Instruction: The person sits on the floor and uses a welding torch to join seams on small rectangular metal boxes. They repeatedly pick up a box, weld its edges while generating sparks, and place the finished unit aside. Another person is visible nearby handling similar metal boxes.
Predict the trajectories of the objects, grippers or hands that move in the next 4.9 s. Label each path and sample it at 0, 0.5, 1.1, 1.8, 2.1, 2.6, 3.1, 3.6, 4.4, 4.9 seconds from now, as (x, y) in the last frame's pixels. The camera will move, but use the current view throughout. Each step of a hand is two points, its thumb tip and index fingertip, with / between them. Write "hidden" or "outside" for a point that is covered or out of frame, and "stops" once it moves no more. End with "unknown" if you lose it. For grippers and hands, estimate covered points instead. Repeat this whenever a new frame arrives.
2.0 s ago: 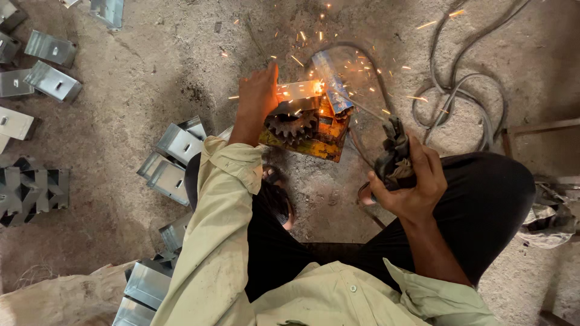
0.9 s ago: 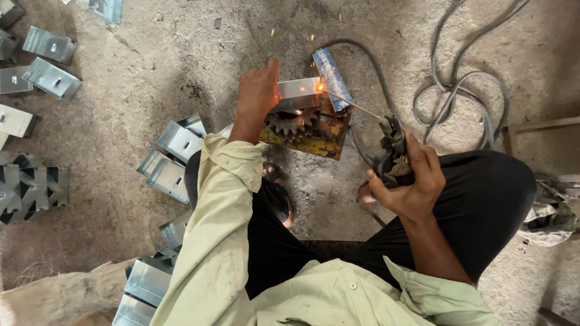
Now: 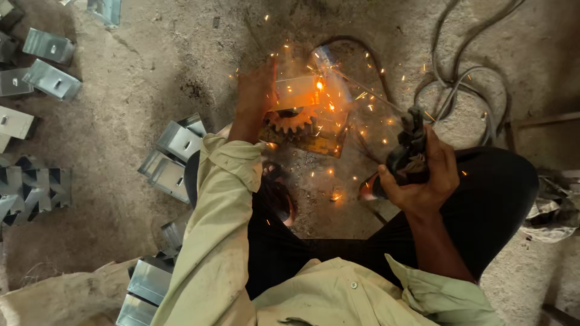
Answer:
welding electrode holder with rod: (409, 149) (400, 151) (396, 152) (398, 151) (397, 150) (394, 148) (419, 148) (418, 146) (426, 144) (434, 144)
left hand: (278, 95)/(271, 62) (275, 92)/(271, 63) (271, 92)/(272, 65) (276, 96)/(271, 66) (276, 90)/(272, 60) (272, 86)/(273, 57) (275, 90)/(274, 56) (295, 106)/(279, 78) (277, 110)/(286, 101) (290, 89)/(297, 87)
right hand: (384, 164)/(429, 125) (377, 168)/(415, 127) (374, 170)/(410, 127) (376, 166)/(414, 128) (373, 168)/(411, 127) (374, 168)/(410, 127) (392, 160)/(439, 124) (393, 161)/(437, 123) (400, 160)/(445, 122) (399, 158)/(457, 137)

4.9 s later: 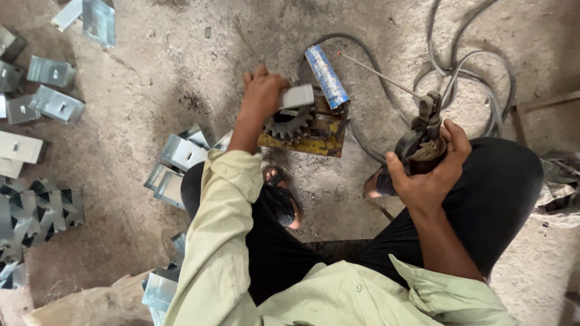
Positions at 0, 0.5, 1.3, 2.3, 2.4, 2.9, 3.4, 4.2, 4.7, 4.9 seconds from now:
welding electrode holder with rod: (424, 136) (383, 149) (372, 151) (372, 150) (369, 148) (380, 147) (393, 146) (392, 145) (384, 143) (383, 146)
slotted rectangular metal box: (288, 98) (286, 99) (276, 101) (276, 101) (276, 101) (276, 101) (289, 99) (289, 123) (279, 92) (280, 93)
left hand: (282, 92)/(289, 90) (283, 86)/(287, 85) (231, 48)/(229, 36) (236, 49)/(231, 35) (237, 51)/(231, 34) (234, 47)/(225, 32) (293, 106)/(284, 75) (273, 112)/(275, 101) (279, 96)/(282, 87) (281, 102)/(282, 93)
right hand: (391, 153)/(446, 127) (362, 165)/(394, 135) (355, 164)/(382, 136) (355, 164)/(380, 136) (356, 166)/(382, 138) (363, 165)/(394, 137) (370, 161)/(406, 133) (370, 161)/(406, 133) (364, 162)/(395, 132) (363, 162)/(394, 133)

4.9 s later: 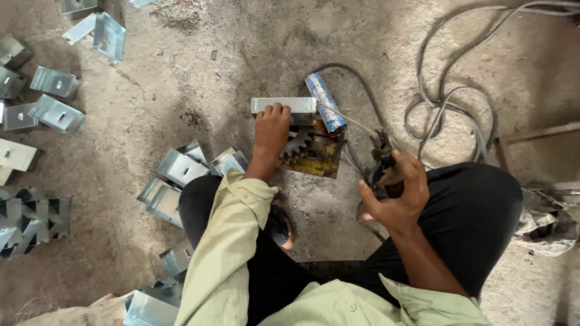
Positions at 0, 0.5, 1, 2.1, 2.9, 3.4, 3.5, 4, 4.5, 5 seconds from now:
welding electrode holder with rod: (384, 166) (383, 168) (384, 168) (383, 167) (380, 174) (380, 173) (378, 171) (377, 166) (406, 158) (405, 156)
left hand: (283, 118)/(285, 110) (279, 131)/(281, 114) (285, 150)/(286, 135) (284, 149)/(283, 144) (287, 152)/(285, 141) (278, 116)/(271, 108) (265, 101)/(258, 91) (253, 93)/(245, 82) (299, 120)/(291, 124) (279, 98)/(280, 99)
right hand: (364, 180)/(396, 153) (365, 183)/(393, 156) (366, 184)/(394, 156) (364, 183)/(392, 156) (363, 189)/(380, 168) (361, 183)/(387, 160) (362, 183)/(387, 160) (360, 182)/(389, 156) (380, 169)/(423, 147) (378, 170)/(421, 148)

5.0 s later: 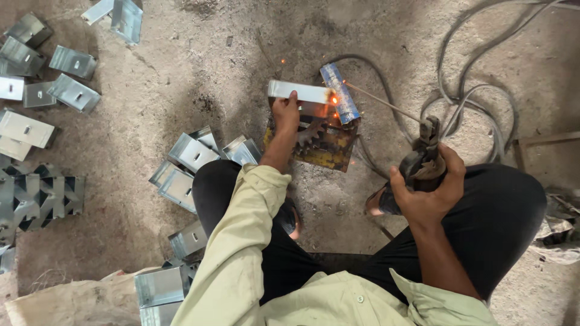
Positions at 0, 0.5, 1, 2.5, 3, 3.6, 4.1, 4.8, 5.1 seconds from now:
welding electrode holder with rod: (424, 156) (415, 161) (394, 165) (386, 158) (390, 158) (416, 153) (434, 150) (444, 153) (431, 152)
slotted rectangular metal box: (300, 98) (303, 115) (303, 107) (295, 105) (295, 105) (305, 99) (209, 57) hidden hidden
left hand: (296, 89)/(297, 91) (305, 106)/(309, 103) (305, 89)/(305, 72) (248, 76)/(246, 69) (249, 78)/(247, 70) (307, 111)/(300, 74) (194, 73)/(191, 70) (251, 240)/(233, 237) (254, 240)/(240, 239)
right hand: (395, 168)/(442, 148) (387, 172)/(431, 149) (372, 174)/(406, 152) (369, 175)/(400, 148) (368, 174)/(399, 147) (385, 164)/(432, 144) (408, 164)/(446, 145) (450, 131)/(445, 128) (435, 130)/(427, 128)

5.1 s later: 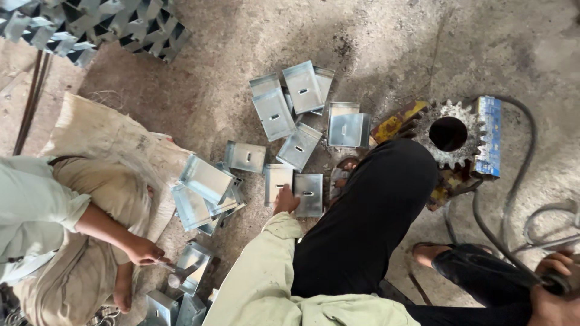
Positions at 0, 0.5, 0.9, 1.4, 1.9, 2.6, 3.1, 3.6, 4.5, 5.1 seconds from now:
welding electrode holder with rod: (557, 276) (576, 271) (563, 266) outside outside outside outside outside outside outside
slotted rectangular metal box: (278, 183) (282, 188) (277, 190) (412, 53) (490, 133) (515, 142) (515, 142) (515, 142) (515, 142) (531, 101)
left hand: (299, 197)/(288, 185) (297, 206)/(292, 196) (288, 202)/(286, 198) (380, 101)/(373, 71) (464, 134)/(490, 111) (505, 94)/(533, 69) (526, 59)/(546, 43) (521, 61)/(543, 46) (537, 68)/(547, 45) (499, 111)/(490, 95)
right hand: outside/(578, 254) outside/(579, 255) outside/(568, 253) outside (557, 273)/outside (530, 255)/outside (542, 257)/outside (534, 253)/outside (551, 267)/outside (557, 264)/outside

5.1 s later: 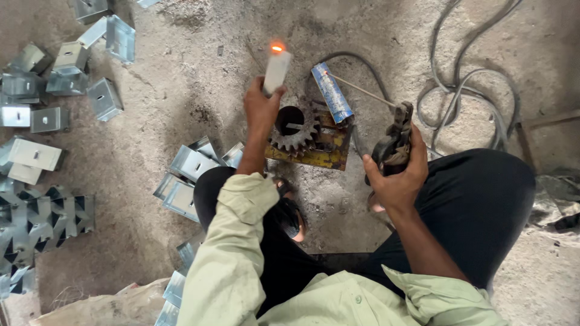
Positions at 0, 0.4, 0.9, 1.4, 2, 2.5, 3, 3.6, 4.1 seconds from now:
welding electrode holder with rod: (394, 142) (370, 153) (355, 148) (366, 146) (364, 145) (364, 143) (363, 136) (371, 143) (368, 144)
slotted rectangular metal box: (276, 73) (270, 100) (272, 97) stops
left hand: (281, 88)/(269, 83) (269, 100)/(268, 101) (270, 100)/(273, 103) stops
right hand: (366, 156)/(409, 124) (352, 168)/(383, 130) (341, 165)/(368, 125) (347, 162)/(377, 124) (347, 160)/(377, 122) (346, 160)/(374, 122) (346, 158)/(375, 121) (351, 160)/(381, 123) (348, 160)/(378, 125)

